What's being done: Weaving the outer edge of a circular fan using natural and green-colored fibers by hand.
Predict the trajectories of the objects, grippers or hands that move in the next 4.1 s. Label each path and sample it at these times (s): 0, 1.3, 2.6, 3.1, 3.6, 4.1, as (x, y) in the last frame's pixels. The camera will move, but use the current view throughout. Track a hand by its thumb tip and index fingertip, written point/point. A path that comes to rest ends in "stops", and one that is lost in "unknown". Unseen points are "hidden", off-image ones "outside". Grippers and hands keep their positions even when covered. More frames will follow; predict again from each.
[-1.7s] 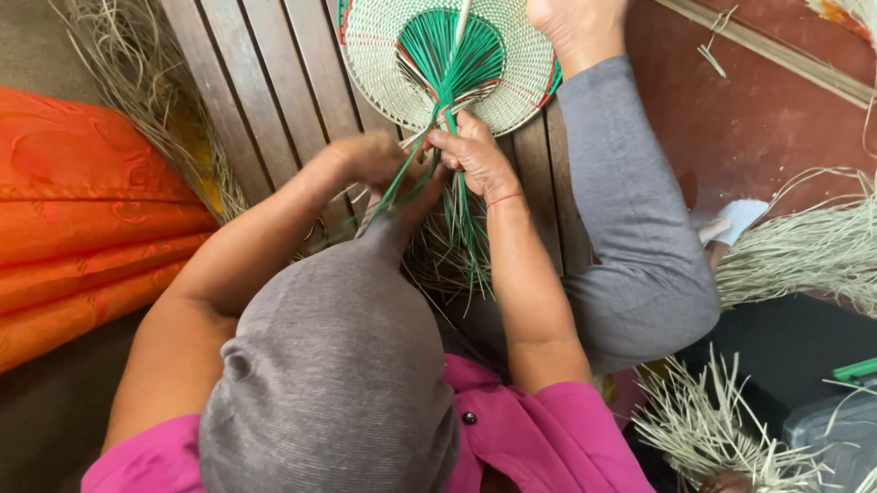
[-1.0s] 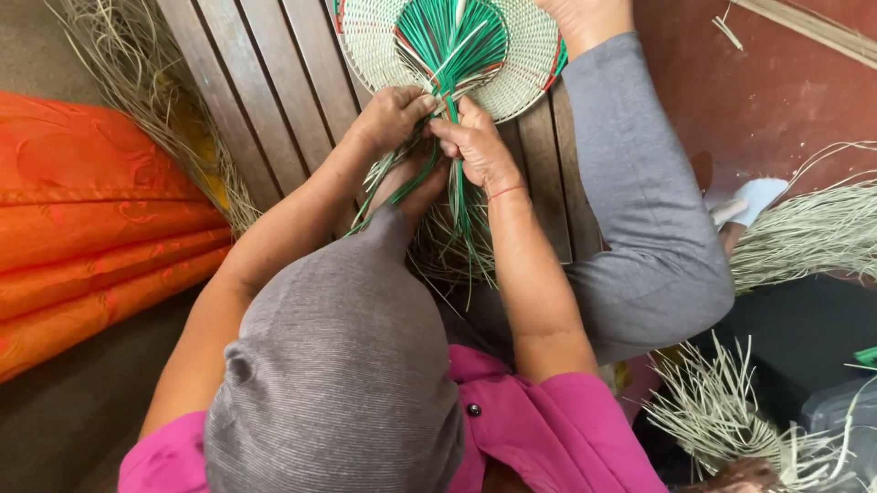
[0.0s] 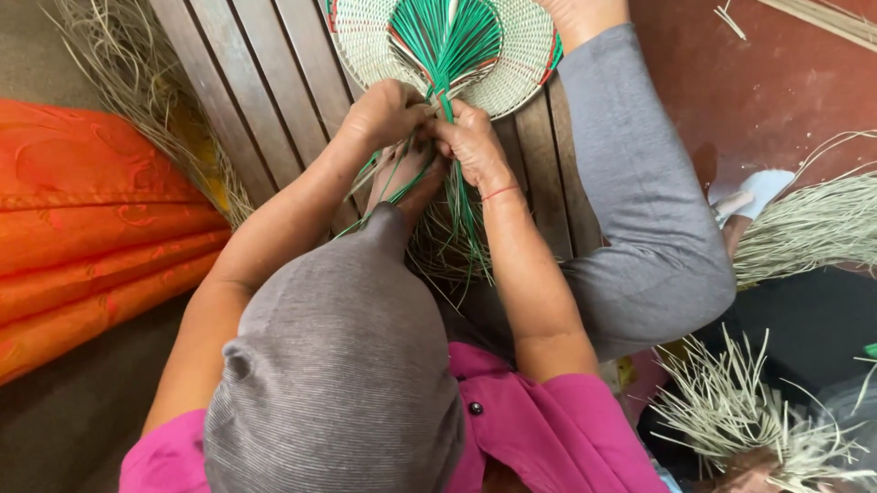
round woven fan with loose green and natural fiber ends: (444, 45) (439, 51) (447, 50) (441, 57) stops
left hand: (423, 113)/(416, 114) (417, 116)/(420, 124) (431, 103)/(432, 101) (429, 115)/(425, 123) (424, 117)/(425, 119) (423, 117)/(428, 115)
right hand: (428, 127)/(422, 113) (436, 135)/(427, 135) (514, 314)/(523, 302) (447, 127)/(440, 121) (436, 127)/(437, 126) (442, 140)/(438, 136)

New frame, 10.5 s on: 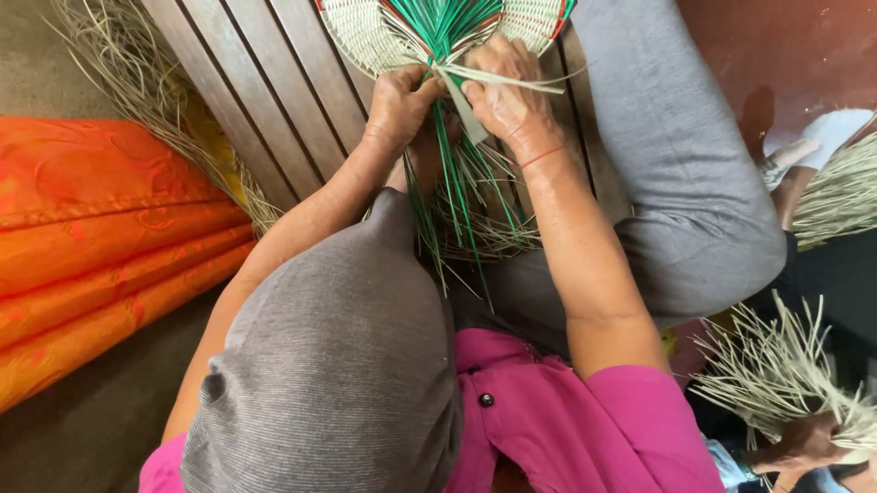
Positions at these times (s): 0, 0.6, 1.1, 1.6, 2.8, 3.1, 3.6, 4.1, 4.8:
left hand: (440, 83)/(442, 82) (432, 93)/(441, 85) (434, 79)/(439, 90) (436, 82)/(441, 90) (420, 79)/(432, 75) (423, 92)/(429, 83) (428, 99)/(429, 106) (350, 126)/(346, 123) (418, 84)/(410, 84)
right hand: (465, 74)/(459, 53) (447, 92)/(440, 96) (480, 73)/(470, 68) (446, 71)/(442, 76) (424, 119)/(449, 72) (450, 119)/(445, 85) (439, 97)/(436, 96) (439, 89)/(438, 99) (433, 94)/(432, 103)

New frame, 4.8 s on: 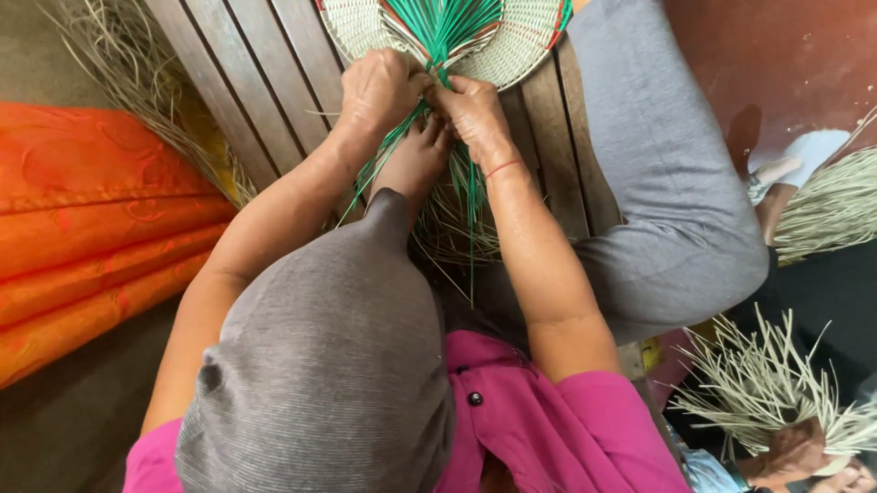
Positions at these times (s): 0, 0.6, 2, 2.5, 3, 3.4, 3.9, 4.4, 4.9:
left hand: (418, 81)/(410, 82) (406, 77)/(409, 75) (412, 133)/(411, 147) (422, 77)/(414, 90) (423, 97)/(429, 85) (411, 103)/(406, 105) (428, 90)/(425, 97) (424, 84)/(429, 83) (424, 94)/(425, 89)
right hand: (432, 92)/(431, 101) (430, 98)/(432, 103) (434, 101)/(426, 85) (432, 100)/(429, 80) (433, 103)/(428, 75) (441, 112)/(434, 99) (441, 107)/(430, 110) (470, 186)/(477, 193) (609, 66)/outside

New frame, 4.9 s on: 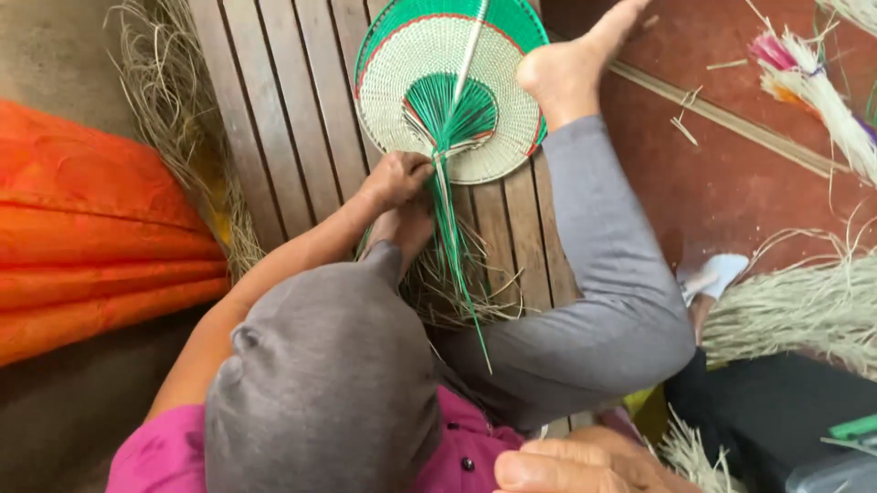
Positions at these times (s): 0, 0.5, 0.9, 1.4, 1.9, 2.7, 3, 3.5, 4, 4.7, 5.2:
round woven fan with loose green and natural fiber ends: (449, 112) (437, 107) (436, 118) (438, 124) stops
left hand: (428, 172)/(428, 169) (421, 164)/(420, 166) (422, 163)/(420, 169) (422, 167)/(424, 177) (422, 167)/(426, 175) (423, 165)/(423, 178) (424, 162)/(415, 177) (426, 159)/(410, 172) (428, 158)/(428, 173) (429, 172)/(431, 171) (430, 171)/(416, 180)

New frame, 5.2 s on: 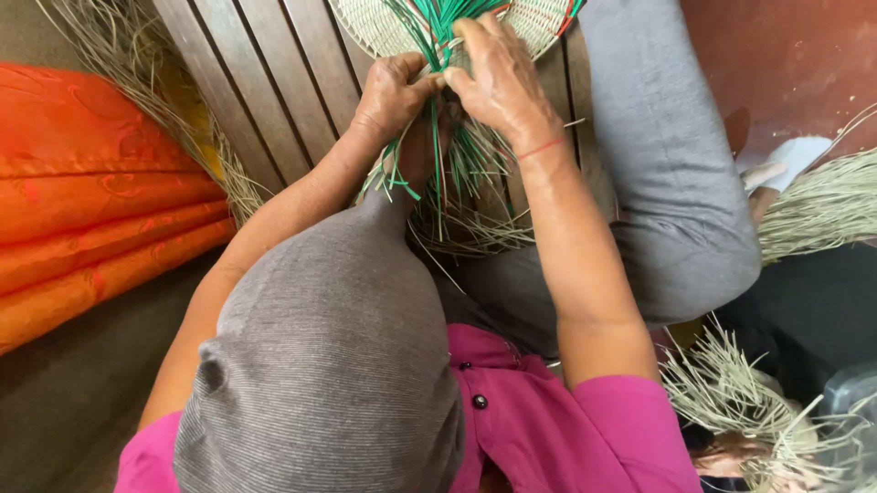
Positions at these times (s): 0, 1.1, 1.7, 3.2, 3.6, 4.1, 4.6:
left hand: (437, 82)/(419, 93) (429, 84)/(442, 77) (433, 86)/(443, 73) (425, 100)/(415, 112) (426, 96)/(431, 93) (426, 94)/(421, 113) (425, 101)/(418, 115)
right hand: (456, 74)/(460, 43) (458, 84)/(457, 59) (442, 115)/(440, 79) (441, 100)/(442, 103) (444, 107)/(433, 105) (443, 64)/(437, 88) (436, 86)/(434, 94)

